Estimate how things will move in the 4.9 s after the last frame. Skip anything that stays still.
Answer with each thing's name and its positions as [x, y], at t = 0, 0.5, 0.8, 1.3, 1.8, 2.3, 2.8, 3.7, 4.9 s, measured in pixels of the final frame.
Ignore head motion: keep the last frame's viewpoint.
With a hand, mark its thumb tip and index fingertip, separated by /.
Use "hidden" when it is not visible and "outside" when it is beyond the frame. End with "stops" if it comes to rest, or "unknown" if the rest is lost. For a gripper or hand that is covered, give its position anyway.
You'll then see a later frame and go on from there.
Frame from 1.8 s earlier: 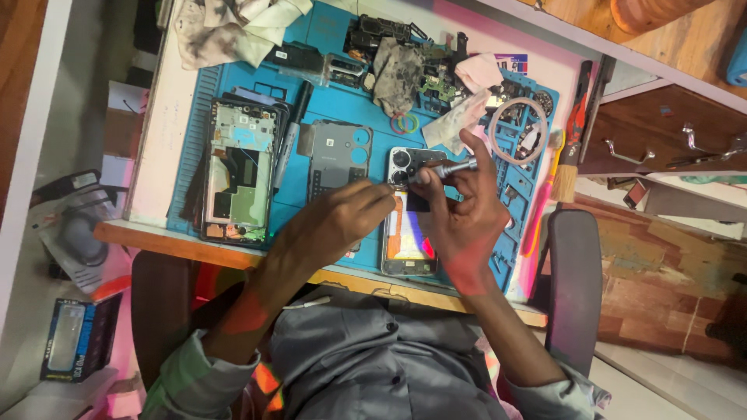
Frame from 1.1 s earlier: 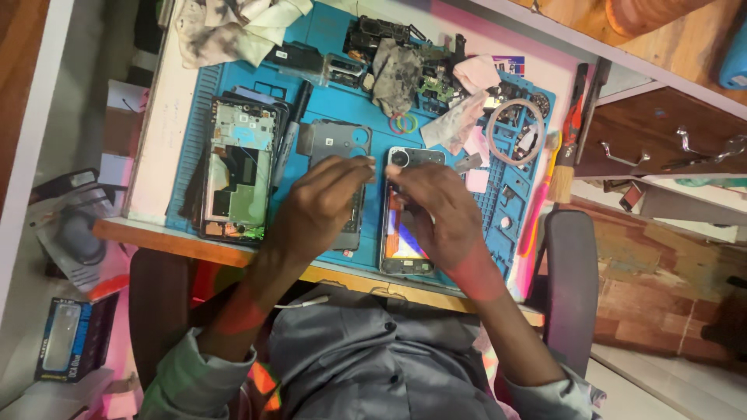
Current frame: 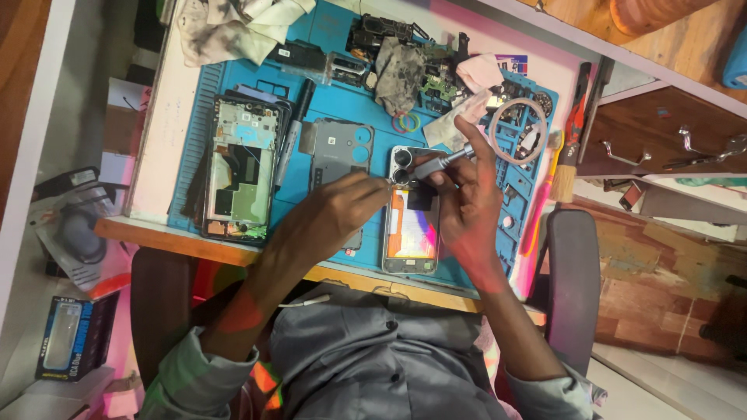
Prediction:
silver precision screwdriver: [438, 165] [427, 174] [415, 184] [411, 185] [415, 181] [412, 182] [412, 182] [445, 162] [444, 164]
left hand: [369, 207]/[386, 190] [369, 209]/[388, 192] [368, 211]/[388, 193] [363, 210]/[383, 193] [358, 197]/[383, 181] [354, 202]/[379, 180] [355, 198]/[378, 181] [378, 197]/[388, 188] [370, 189]/[386, 184]
right hand: [434, 175]/[461, 121] [450, 187]/[442, 142] [412, 191]/[415, 162] [407, 201]/[406, 172] [424, 195]/[420, 163] [411, 201]/[410, 167] [416, 195]/[414, 161] [429, 171]/[469, 124] [429, 173]/[469, 126]

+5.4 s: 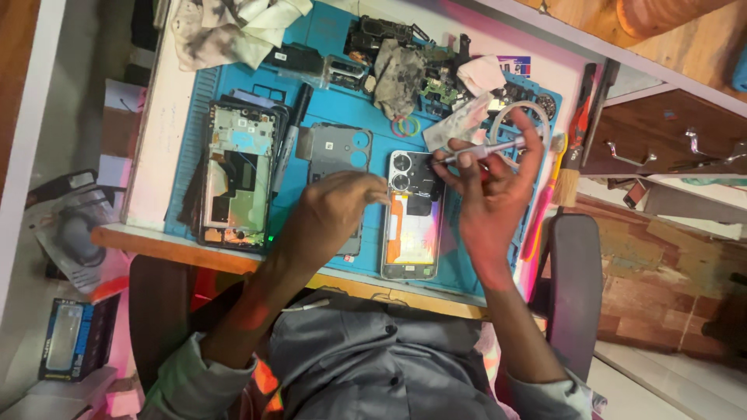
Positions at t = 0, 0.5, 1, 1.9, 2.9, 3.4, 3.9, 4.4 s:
silver precision screwdriver: [480, 152] [470, 149] [442, 165] [437, 156] [439, 165] [439, 164] [446, 151] [446, 153]
left hand: [372, 195]/[380, 187] [378, 205]/[385, 197] [382, 207]/[384, 202] [377, 199]/[378, 195] [378, 196]/[380, 184] [374, 197]/[379, 183] [371, 195]/[375, 187] [375, 192]/[383, 173]
right hand: [463, 155]/[515, 114] [448, 155]/[499, 113] [444, 167]/[456, 134] [435, 169]/[446, 125] [435, 169]/[473, 121] [435, 170]/[473, 122] [430, 159]/[473, 116] [426, 161]/[476, 117]

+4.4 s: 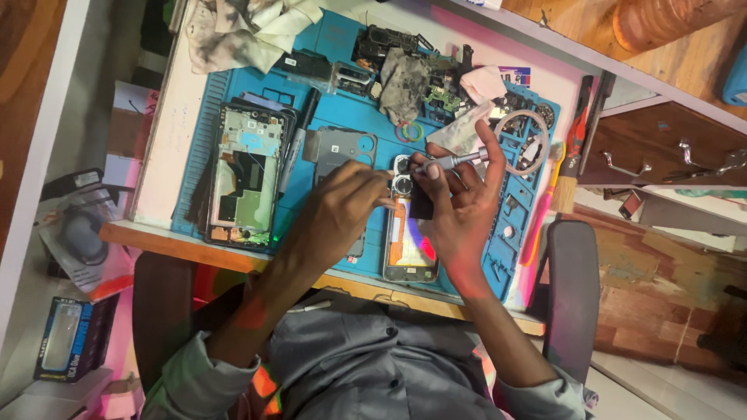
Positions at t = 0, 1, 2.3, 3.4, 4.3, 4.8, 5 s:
silver precision screwdriver: [449, 161] [452, 162] [447, 161] hidden [438, 168] [434, 171] [439, 168]
left hand: [380, 197]/[389, 179] [375, 206]/[388, 181] [373, 203]/[385, 177] [382, 200]/[376, 192] [378, 197]/[377, 188] stops
right hand: [431, 168]/[479, 127] [433, 169]/[483, 131] [432, 167]/[484, 126] [414, 183]/[415, 139] [423, 178]/[473, 127] [417, 182]/[465, 128] [424, 178]/[473, 127]

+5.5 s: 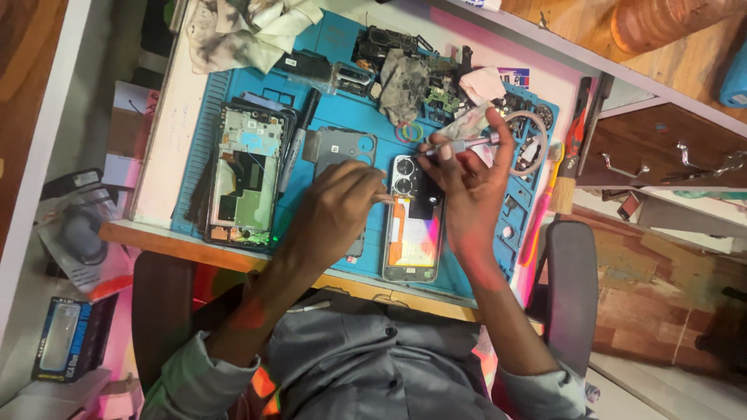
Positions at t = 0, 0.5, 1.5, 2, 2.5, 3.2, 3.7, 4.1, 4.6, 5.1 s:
silver precision screwdriver: [460, 145] [450, 144] [453, 145] [451, 145] [451, 146] [412, 162] [413, 150] stops
left hand: [379, 195]/[379, 182] [382, 194]/[384, 170] [375, 193]/[388, 173] [387, 194]/[395, 155] [387, 195]/[393, 156] [379, 190]/[387, 166] [391, 192]/[381, 176] [390, 191]/[380, 189] [378, 192]/[383, 188] [372, 186]/[382, 180]
right hand: [443, 152]/[488, 113] [432, 151]/[483, 107] [435, 151]/[487, 110] [432, 152]/[485, 109] [432, 152]/[485, 111] [430, 170]/[417, 140] [423, 165]/[408, 121] [431, 159]/[412, 119] [433, 163]/[412, 123] [418, 163]/[414, 122]

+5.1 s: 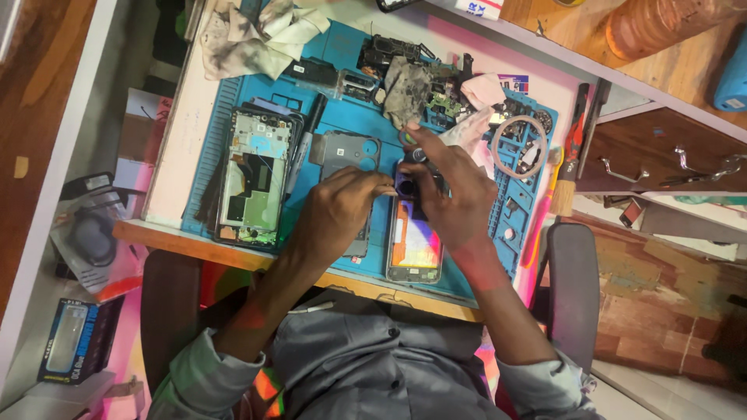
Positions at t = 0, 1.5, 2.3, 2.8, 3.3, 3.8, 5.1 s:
silver precision screwdriver: [417, 156] [441, 162] [480, 147] [471, 149] [443, 155] [440, 156] [452, 205]
left hand: [376, 188]/[386, 182] [374, 186]/[384, 179] [377, 191]/[384, 188] [390, 195]/[384, 190] [388, 195]/[384, 193] [389, 198]/[386, 195] [403, 225]/[403, 213]
right hand: [420, 165]/[417, 125] [428, 166]/[472, 125] [460, 149]/[512, 113] [452, 152]/[504, 112] [447, 165]/[450, 125] [448, 170]/[449, 124] [442, 214]/[480, 170]

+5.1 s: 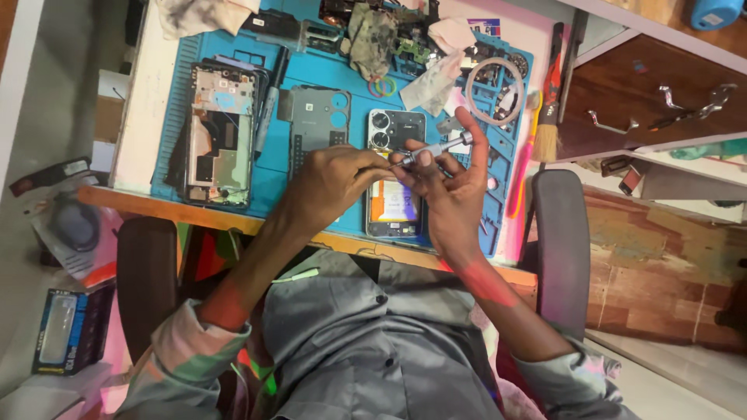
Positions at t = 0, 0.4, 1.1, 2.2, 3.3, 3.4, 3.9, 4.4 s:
silver precision screwdriver: [434, 149] [437, 149] [447, 193] [448, 202] [428, 216] stops
left hand: [388, 177]/[388, 165] [388, 177]/[389, 165] [380, 174]/[384, 165] [375, 170]/[389, 159] [396, 211]/[389, 196] [394, 212]/[385, 198] [390, 215]/[382, 199] [395, 217]/[392, 202]
right hand: [423, 155]/[461, 114] [423, 156]/[466, 114] [438, 204]/[464, 156] [448, 217]/[467, 166] [435, 227]/[428, 202] [432, 227]/[435, 198] [429, 226]/[429, 192] [439, 222]/[427, 193]

